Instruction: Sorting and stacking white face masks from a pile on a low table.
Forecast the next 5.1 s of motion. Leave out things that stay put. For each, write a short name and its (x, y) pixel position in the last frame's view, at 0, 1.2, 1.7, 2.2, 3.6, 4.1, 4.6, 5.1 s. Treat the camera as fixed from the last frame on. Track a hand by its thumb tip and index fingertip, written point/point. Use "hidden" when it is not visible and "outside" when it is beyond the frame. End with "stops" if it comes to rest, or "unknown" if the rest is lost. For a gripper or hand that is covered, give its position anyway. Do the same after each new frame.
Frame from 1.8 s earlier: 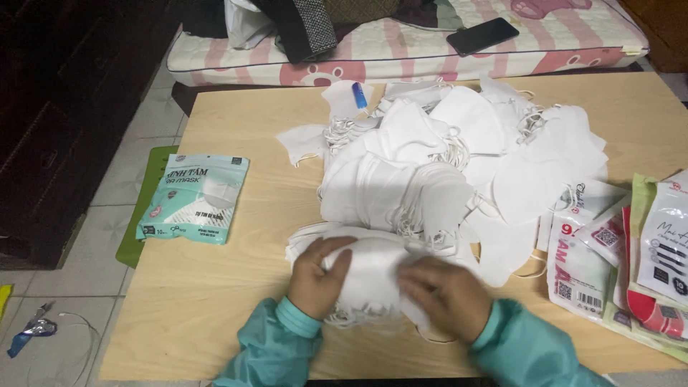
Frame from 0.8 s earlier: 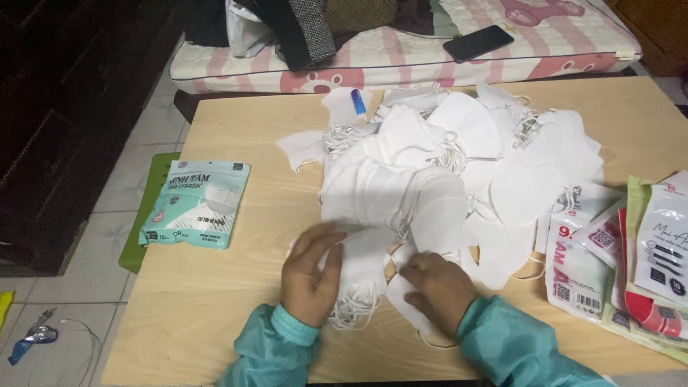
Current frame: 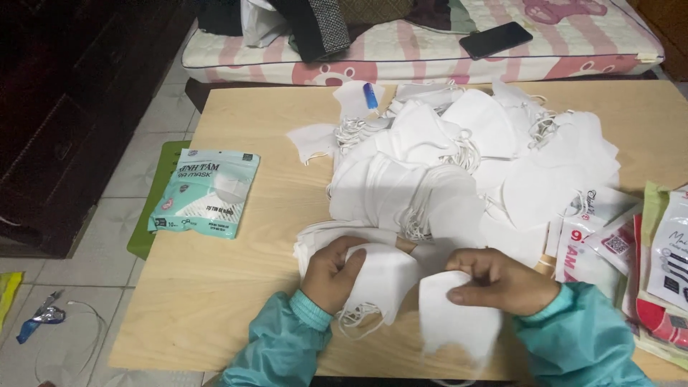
thick stack of white masks: (328, 245) (323, 241) (307, 257) stops
small stack of white masks: (378, 282) hidden (384, 271) (411, 286) (404, 314) (397, 315) (405, 311) (404, 311)
left hand: (360, 257)/(367, 244) (278, 214)/(281, 197) (349, 251)/(348, 232) (398, 279)/(399, 262) (377, 304)/(380, 288) (382, 304)/(382, 285) (375, 300)/(381, 287) (375, 300)/(381, 286)
right hand: (452, 299)/(447, 286) (345, 289)/(357, 248) (419, 265)/(424, 244) (443, 268)/(439, 249) (468, 273)/(464, 264) (413, 325)/(408, 312) (452, 287)/(448, 278) (461, 281)/(456, 274)

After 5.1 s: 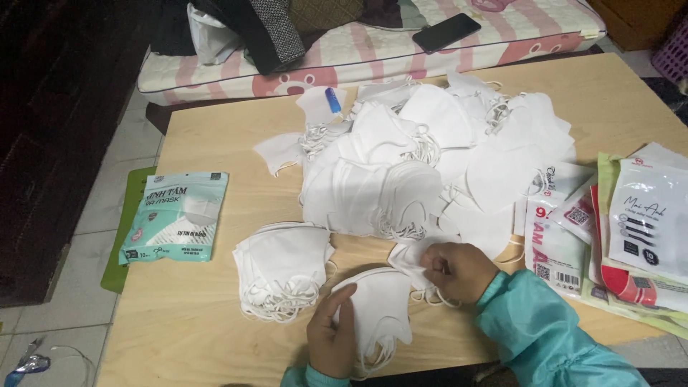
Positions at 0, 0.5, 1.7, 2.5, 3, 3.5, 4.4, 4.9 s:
thick stack of white masks: (282, 269) (282, 269) (282, 269) (282, 269) (282, 269) (282, 269) (319, 261) (283, 276)
white face mask: (417, 264) (386, 304) (383, 300) hidden hidden hidden hidden hidden
white face mask: hidden (425, 250) (425, 250) (441, 270) (386, 306) (385, 291) hidden hidden
left hand: (349, 305)/(354, 290) (354, 303)/(361, 291) (360, 309)/(356, 295) (351, 307)/(354, 291) (361, 308)/(361, 294) (354, 308)/(354, 298) (326, 248)/(298, 208) (411, 209)/(388, 182)
right hand: (433, 275)/(429, 267) (397, 304)/(390, 299) (405, 286)/(399, 276) (442, 276)/(437, 271) (403, 302)/(395, 299) (403, 291)/(394, 284) (437, 246)/(443, 234) (411, 248)/(410, 239)

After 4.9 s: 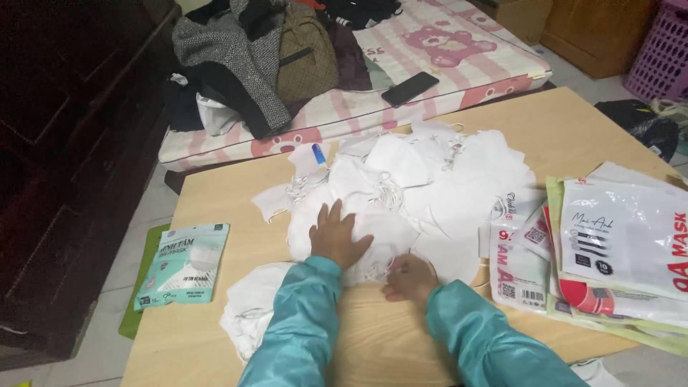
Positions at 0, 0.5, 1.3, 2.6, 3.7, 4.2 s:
left hand: (372, 240)/(354, 218) (368, 266)/(353, 242) (380, 252)/(353, 214) (393, 297)/(357, 242) stops
right hand: (388, 277)/(389, 269) (402, 262)/(399, 257) (414, 260)/(416, 243) (422, 247)/(420, 236) (411, 253)/(415, 249) (409, 249)/(413, 255)

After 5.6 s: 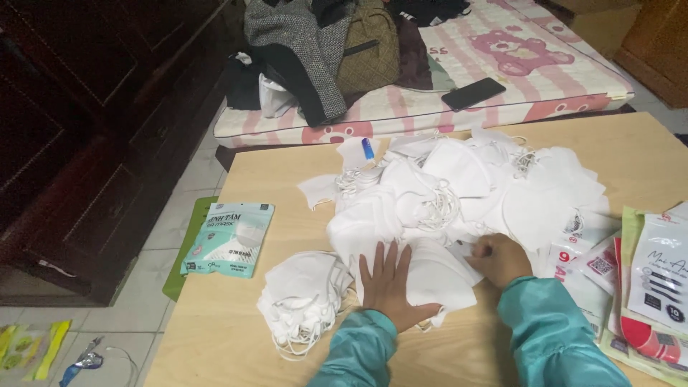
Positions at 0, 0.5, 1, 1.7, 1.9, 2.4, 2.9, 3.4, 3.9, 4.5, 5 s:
9A mask plastic package: hidden hidden hidden hidden hidden hidden hidden (457, 246) (472, 249) (559, 180) outside
bunch of white masks: hidden hidden hidden hidden (524, 229) (493, 254) (520, 262) stops
left hand: (436, 309)/(406, 247) (437, 309)/(406, 247) (438, 282)/(402, 241) (439, 285)/(402, 241) (439, 288)/(402, 243) (437, 285)/(402, 242) (435, 288)/(405, 245) (432, 277)/(411, 258) (416, 256)/(407, 257) (450, 293)/(418, 257) (470, 274)/(434, 245)
right hand: (472, 262)/(479, 262) (460, 254)/(452, 253) (460, 248)/(454, 247) (443, 257)/(435, 250) (435, 266)/(430, 257) (502, 251)/(514, 242) (469, 271)/(477, 272) (466, 287)/(476, 276) (503, 264)/(495, 272) (619, 208)/(615, 214) outside

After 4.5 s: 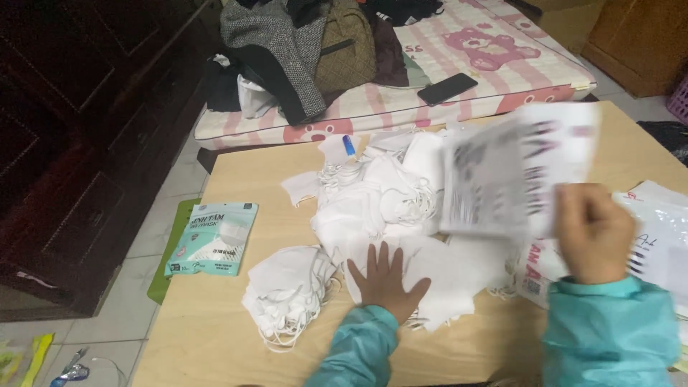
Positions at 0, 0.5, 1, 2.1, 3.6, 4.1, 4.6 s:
thick stack of white masks: (286, 291) (286, 291) (286, 291) (285, 293) (435, 257) (426, 251) (426, 251)
9A mask plastic package: (518, 172) (638, 223) (612, 218) stops
left hand: (426, 283)/(396, 252) (444, 265)/(410, 240) (428, 288)/(411, 256) (285, 276)/(261, 260) (412, 245)/(386, 218) (329, 280)/(328, 268) (345, 294)/(333, 268)
right hand: (569, 194)/(567, 200) (671, 264)/outside (455, 308)/(442, 266) (282, 316)/(302, 282) (445, 256)/(470, 228) (368, 295)/(352, 269) (362, 265)/(364, 253)

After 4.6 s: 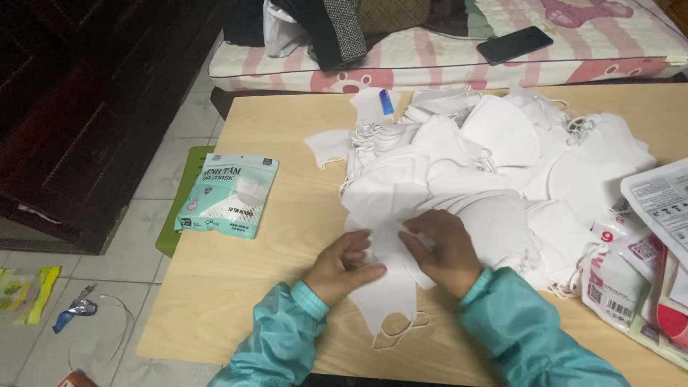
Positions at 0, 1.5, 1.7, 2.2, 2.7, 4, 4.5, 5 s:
white face mask: (384, 292) (384, 278) (386, 283) (395, 283) (371, 256) (385, 277) stops
left hand: (384, 270)/(368, 238) (365, 256)/(367, 245) (374, 263)/(384, 257) (386, 274)/(397, 268) (346, 242)/(347, 228) (357, 244)/(364, 237) (364, 259)/(363, 226) (362, 257)/(373, 244)
right hand: (404, 239)/(406, 226) (395, 305)/(394, 273) (394, 301)/(393, 269) (391, 302)/(400, 234) (455, 255)/(459, 224) (460, 261)/(462, 225) (469, 261)/(456, 222) (467, 251)/(464, 232)

